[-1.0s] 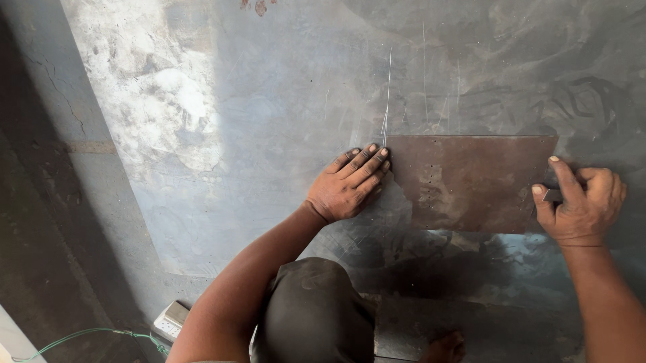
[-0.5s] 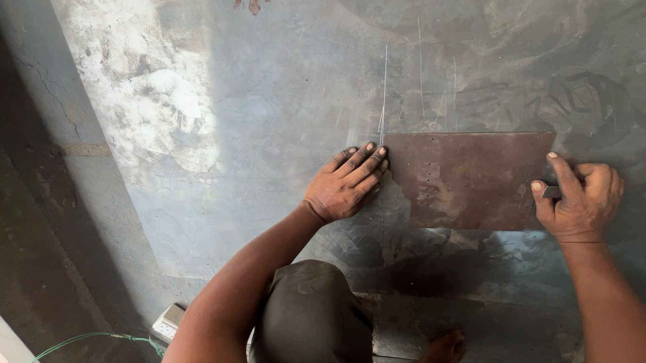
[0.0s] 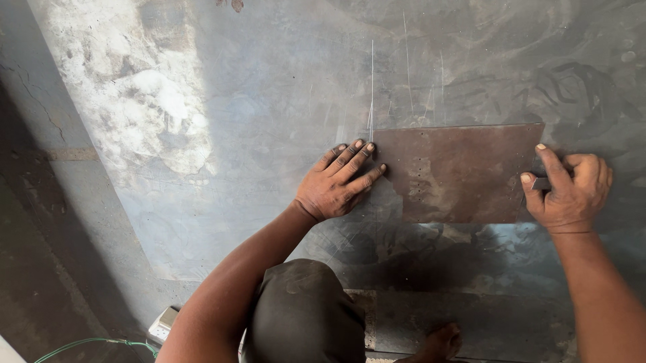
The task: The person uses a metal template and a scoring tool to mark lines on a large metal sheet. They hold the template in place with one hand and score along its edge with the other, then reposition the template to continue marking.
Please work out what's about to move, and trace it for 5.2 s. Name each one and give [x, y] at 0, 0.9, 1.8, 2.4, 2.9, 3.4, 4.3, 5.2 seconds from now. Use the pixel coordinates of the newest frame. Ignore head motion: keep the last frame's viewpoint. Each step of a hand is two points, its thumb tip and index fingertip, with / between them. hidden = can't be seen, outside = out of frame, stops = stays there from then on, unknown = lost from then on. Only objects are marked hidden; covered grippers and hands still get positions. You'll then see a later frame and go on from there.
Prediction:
flat metal scoring blade: [541, 184] [543, 182] [560, 177] [400, 147] [394, 143] [380, 129] [399, 199] [398, 221]
left hand: [368, 188]/[385, 169] [369, 191]/[385, 169] [375, 187]/[390, 163] [375, 185]/[391, 159] [392, 154]/[377, 124] [380, 146]/[370, 137] [395, 213]/[394, 190] [398, 243]/[395, 214]
right hand: [520, 172]/[535, 148] [521, 169]/[536, 144] [531, 167]/[583, 143] [435, 204]/[442, 137] [430, 195]/[439, 134] stops

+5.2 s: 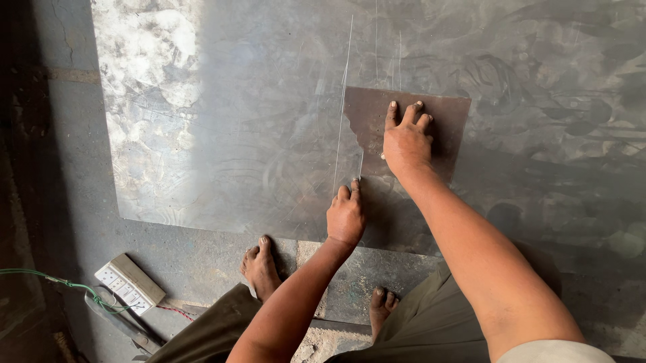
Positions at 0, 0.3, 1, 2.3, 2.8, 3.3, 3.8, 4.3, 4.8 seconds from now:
flat metal scoring blade: [356, 187] [350, 176] [354, 150] [348, 134] [350, 140] [332, 129] [315, 112] [320, 100] [302, 92]
left hand: [354, 204]/[353, 179] [352, 190]/[349, 170] [356, 156]/[349, 141] [347, 145]/[345, 125] [356, 149]/[345, 132] [326, 141]/[335, 121] [331, 121]/[343, 120] [337, 114]/[339, 116] [317, 101]/[332, 102]
right hand: [381, 152]/[392, 97] [381, 153]/[391, 99] [382, 152]/[390, 100] [385, 149]/[391, 99] [384, 149]/[392, 99] [392, 144]/[371, 103] [395, 140]/[372, 102] stops

